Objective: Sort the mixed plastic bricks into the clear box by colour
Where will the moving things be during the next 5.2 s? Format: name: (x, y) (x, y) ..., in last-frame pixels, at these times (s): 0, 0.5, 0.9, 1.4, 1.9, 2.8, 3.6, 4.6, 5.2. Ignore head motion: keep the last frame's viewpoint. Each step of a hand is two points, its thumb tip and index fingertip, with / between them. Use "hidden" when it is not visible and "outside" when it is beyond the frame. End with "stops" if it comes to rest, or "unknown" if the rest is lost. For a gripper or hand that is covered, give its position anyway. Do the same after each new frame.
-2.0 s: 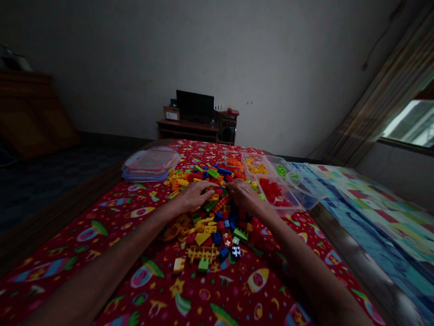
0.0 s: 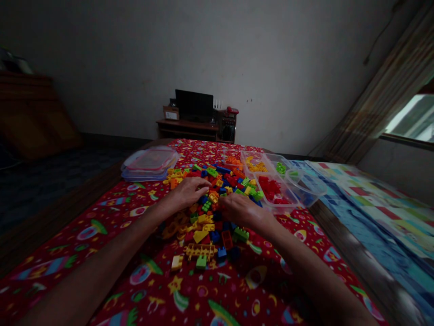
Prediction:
small yellow brick: hidden hidden hidden hidden hidden (222, 196) (229, 204) (247, 166) hidden
left hand: (209, 187)/(213, 188) (208, 189)/(213, 190) (209, 190)/(213, 191) (213, 196)/(217, 192) (211, 196)/(213, 197) (222, 196)/(217, 196) (204, 172)/(206, 172) (198, 178)/(202, 180) (195, 178)/(198, 180)
right hand: (227, 210)/(223, 209) (252, 183)/(249, 186) (273, 176)/(270, 175) (247, 200)/(240, 193) (246, 192)/(237, 192) (228, 202)/(224, 202) (224, 213)/(220, 215) (250, 172)/(248, 170) (232, 187)/(230, 193)

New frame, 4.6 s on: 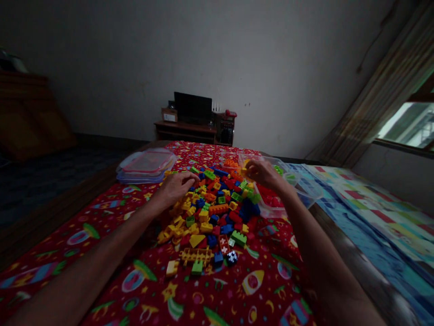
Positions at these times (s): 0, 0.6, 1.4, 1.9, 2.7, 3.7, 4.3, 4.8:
left hand: (196, 180)/(200, 183) (193, 181)/(195, 182) (200, 206)/(196, 194) (200, 191)/(197, 184) (218, 184)/(225, 173) (212, 195)/(218, 189) (213, 188)/(216, 185) (217, 186)/(217, 179)
right hand: (248, 175)/(246, 173) (229, 189)/(228, 195) (222, 195)/(222, 201) (222, 198)/(219, 204) (240, 184)/(234, 185) (227, 200)/(222, 194) (231, 195)/(225, 194) (223, 194)/(224, 191)

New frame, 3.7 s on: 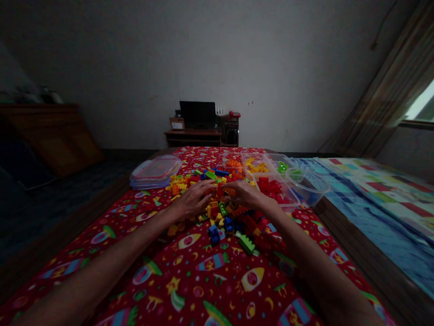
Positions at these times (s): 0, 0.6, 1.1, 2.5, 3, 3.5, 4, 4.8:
left hand: (212, 196)/(218, 189) (213, 189)/(216, 185) (216, 187)/(216, 180) (201, 178)/(207, 176) (201, 180)/(208, 179) (202, 195)/(209, 192) (217, 191)/(216, 196) (200, 197)/(199, 196)
right hand: (226, 199)/(221, 194) (230, 194)/(225, 194) (220, 194)/(222, 191) (260, 154)/(262, 155) (239, 173)/(235, 175) (227, 199)/(220, 196) (222, 197)/(215, 192) (223, 193)/(224, 197)

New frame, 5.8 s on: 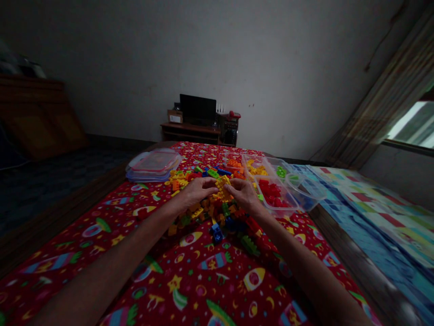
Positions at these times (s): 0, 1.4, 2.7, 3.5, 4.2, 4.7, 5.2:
bunch of yellow bricks: (224, 187) (256, 170) stops
bunch of green bricks: (213, 173) (213, 173) (210, 171) (227, 183) (266, 167) (282, 155) (281, 171)
left hand: (221, 191)/(222, 185) (204, 183)/(211, 177) (198, 186)/(198, 187) (223, 184)/(223, 183) (222, 186)/(222, 188) (218, 186)/(219, 187) (215, 184)/(217, 187)
right hand: (224, 186)/(226, 193) (225, 177)/(221, 179) (211, 177)/(213, 176) (219, 192)/(223, 195) (255, 170)/(261, 176) (275, 163)/(278, 163) (281, 154)/(280, 152)

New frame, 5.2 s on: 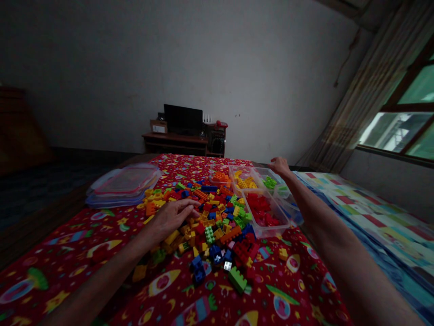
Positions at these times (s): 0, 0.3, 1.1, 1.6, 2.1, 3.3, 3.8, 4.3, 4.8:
long orange brick: (231, 235) (231, 235) (231, 235) (197, 217) (198, 241) hidden hidden hidden hidden
left hand: (197, 207)/(201, 208) (193, 205)/(198, 204) (183, 199)/(193, 196) (190, 206)/(199, 204) (190, 217)/(199, 210) (185, 215)/(193, 209) (187, 219)/(196, 209) (185, 217)/(195, 205) (195, 214)/(195, 208)
right hand: (269, 165)/(268, 163) (254, 169)/(249, 167) (248, 279)/(245, 245) (206, 224)/(204, 203) (203, 224)/(208, 224) (226, 167)/(229, 175) (230, 196)/(228, 202) unknown

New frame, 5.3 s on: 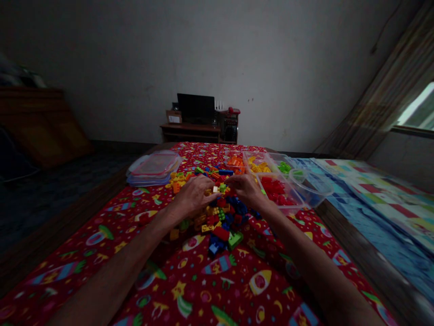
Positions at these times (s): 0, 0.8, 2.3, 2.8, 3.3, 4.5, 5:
left hand: (219, 194)/(215, 191) (210, 188)/(211, 189) (216, 200)/(220, 191) (215, 198)/(219, 189) (215, 194)/(217, 184) (220, 193)/(219, 183) (227, 197)/(226, 189)
right hand: (231, 186)/(222, 185) (226, 191)/(217, 187) (244, 180)/(241, 184) (240, 193)/(236, 194) (239, 200)/(232, 198) (225, 197)/(220, 190) (222, 200)/(216, 198)

